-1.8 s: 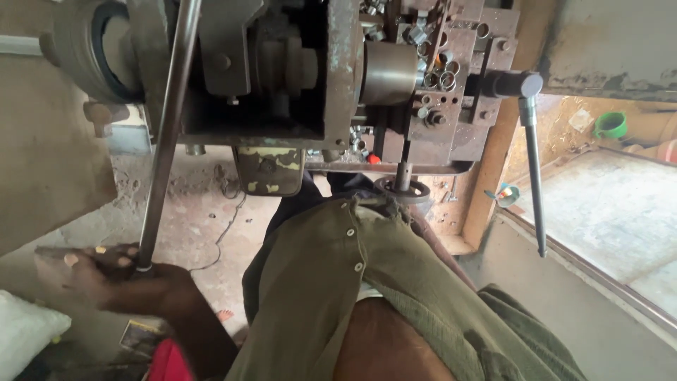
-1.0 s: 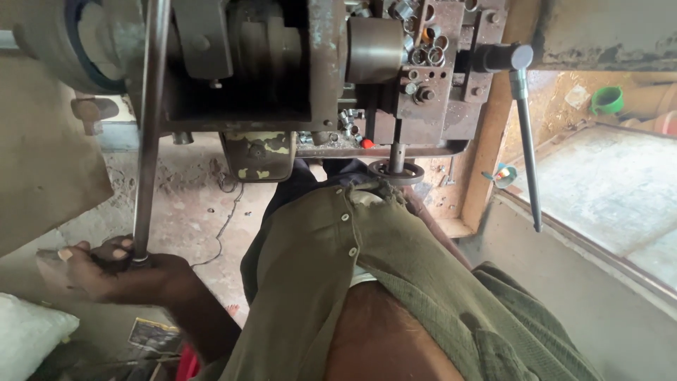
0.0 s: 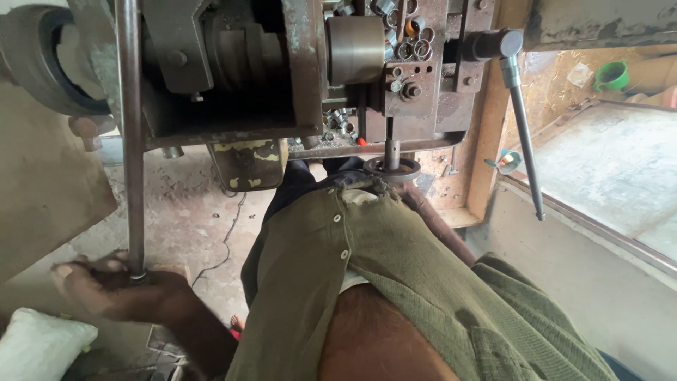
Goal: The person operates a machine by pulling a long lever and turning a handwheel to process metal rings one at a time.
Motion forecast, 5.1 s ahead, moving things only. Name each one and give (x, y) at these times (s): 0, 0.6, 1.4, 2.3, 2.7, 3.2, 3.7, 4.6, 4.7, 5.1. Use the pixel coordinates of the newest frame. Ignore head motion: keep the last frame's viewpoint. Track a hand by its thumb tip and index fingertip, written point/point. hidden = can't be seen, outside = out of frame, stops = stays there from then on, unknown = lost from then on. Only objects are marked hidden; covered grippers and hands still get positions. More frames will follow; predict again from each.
long steel lever: (132, 132) (136, 135) (140, 124) (150, 119) (144, 112) (117, 109) (119, 105) (111, 107) stops
left hand: (111, 258)/(72, 269) (46, 311)/(64, 250) (95, 274)/(78, 270) (140, 265)/(107, 275) (147, 257)/(110, 268) (71, 278)/(10, 287) (59, 289)/(31, 278) (69, 278)/(19, 283) (77, 271)/(17, 286) (69, 271)/(16, 291)
right hand: (375, 181)/(375, 165) (378, 181)/(379, 161) (384, 178)/(378, 168) (386, 173)/(377, 165) (386, 173)/(374, 164) (372, 183)/(368, 177) (418, 180)/(410, 176) (449, 158)/(412, 162) stops

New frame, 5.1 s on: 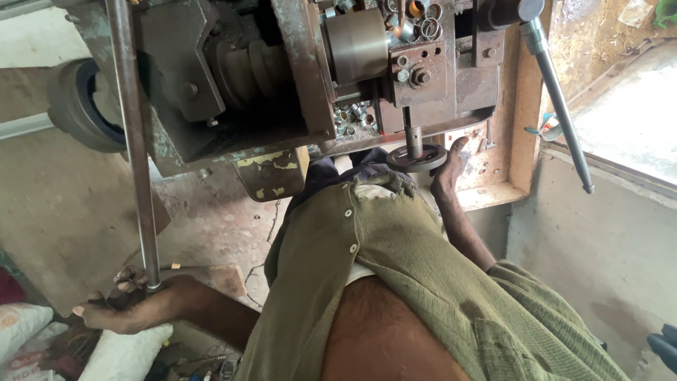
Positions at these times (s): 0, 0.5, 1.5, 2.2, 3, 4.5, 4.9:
left hand: (120, 289)/(82, 309) (106, 308)/(76, 301) (101, 301)/(90, 286) (76, 317)/(96, 287) (115, 288)/(81, 303) (114, 298)/(76, 301) (110, 290)/(75, 299)
right hand: (468, 142)/(431, 148) (395, 173)/(397, 160) (424, 168)/(420, 157) (464, 143)/(430, 147) (402, 170)/(398, 162) (445, 149)/(421, 155) (461, 142)/(428, 150)

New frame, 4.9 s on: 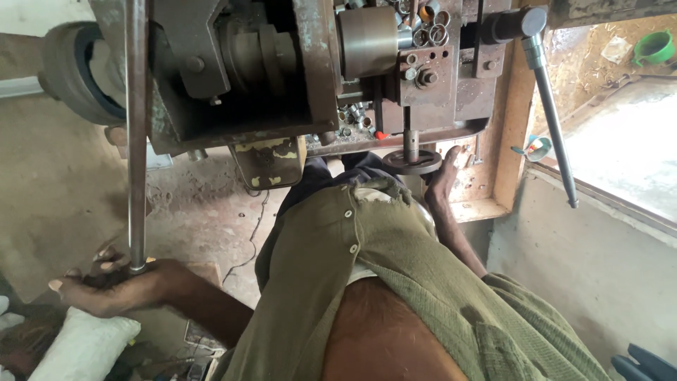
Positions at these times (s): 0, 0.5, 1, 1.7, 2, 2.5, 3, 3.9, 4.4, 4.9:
left hand: (98, 273)/(58, 280) (86, 293)/(68, 280) (109, 261)/(66, 289) (103, 267)/(66, 294) (106, 266)/(64, 289) (103, 263)/(59, 291) (100, 270)/(61, 285) (92, 274)/(71, 282) (99, 272)/(59, 291) (100, 278)/(61, 287)
right hand: (461, 150)/(427, 156) (439, 160)/(415, 166) (403, 181)/(396, 177) (418, 171)/(416, 165) (440, 164)/(418, 164) (463, 150)/(427, 154) (435, 159)/(419, 172) (400, 173)/(390, 167) (401, 179)/(399, 169) (463, 153)/(429, 156)

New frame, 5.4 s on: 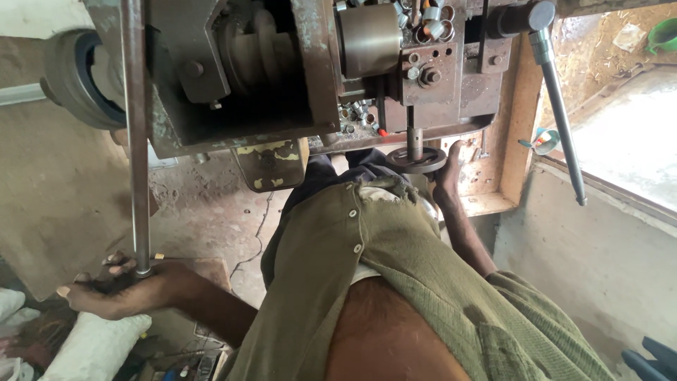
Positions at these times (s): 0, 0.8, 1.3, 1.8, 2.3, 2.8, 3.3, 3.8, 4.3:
long steel lever: (136, 127) (150, 126) (142, 127) (140, 126) (141, 128) (138, 124) (161, 130) (144, 124) (143, 123)
left hand: (109, 273)/(70, 288) (125, 271)/(86, 285) (115, 251)/(65, 286) (108, 272)/(72, 282) (108, 265)/(69, 287) (112, 262)/(74, 281) (134, 265)/(108, 276) (111, 264)/(72, 278) (111, 264)/(75, 276)
right hand: (463, 147)/(427, 155) (407, 172)/(399, 164) (427, 174)/(421, 161) (464, 150)/(432, 151) (461, 146)/(426, 152) (392, 164)/(389, 162) (407, 168)/(400, 162) (423, 168)/(420, 159) (463, 147)/(432, 155)

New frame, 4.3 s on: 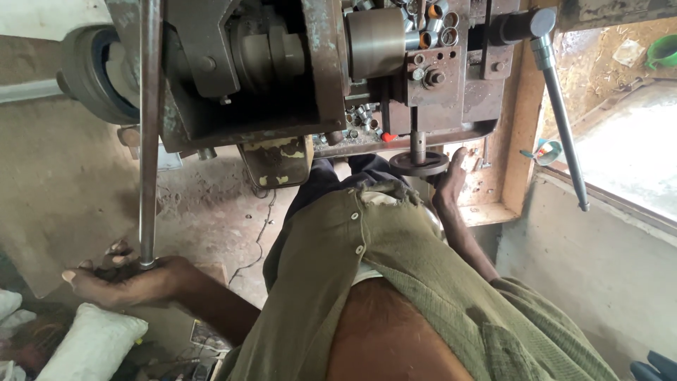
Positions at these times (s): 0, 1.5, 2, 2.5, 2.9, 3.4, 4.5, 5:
long steel lever: (149, 122) (163, 126) (146, 120) (150, 121) (151, 122) (155, 124) stops
left hand: (113, 261)/(77, 272) (142, 259)/(98, 281) (111, 260)/(68, 274) (116, 255)/(76, 276) (113, 260)/(73, 276) (116, 263)/(82, 274) stops
right hand: (464, 151)/(433, 159) (410, 163)/(400, 163) (413, 170)/(408, 166) (468, 150)/(432, 158) (467, 149)/(430, 159) (402, 168)/(402, 162) (423, 168)/(419, 164) (471, 150)/(435, 157)

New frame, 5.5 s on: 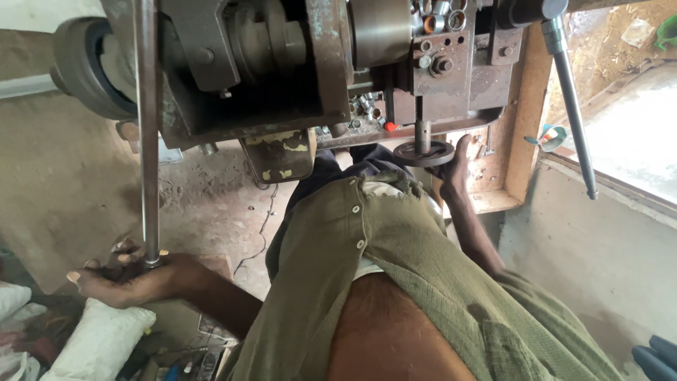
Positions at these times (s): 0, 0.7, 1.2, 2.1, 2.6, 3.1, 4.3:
long steel lever: (149, 117) (155, 112) (153, 116) (150, 117) (149, 115) (146, 116) (164, 117)
left hand: (115, 256)/(75, 274) (130, 249)/(91, 268) (123, 244)/(85, 272) (117, 261)/(81, 274) (104, 264)/(65, 281) (101, 281)/(71, 270) (118, 271)/(107, 264)
right hand: (474, 141)/(433, 149) (408, 163)/(405, 160) (436, 169)/(426, 168) (477, 142)/(436, 149) (473, 142)/(434, 148) (428, 164)/(421, 166) (409, 158)/(403, 155)

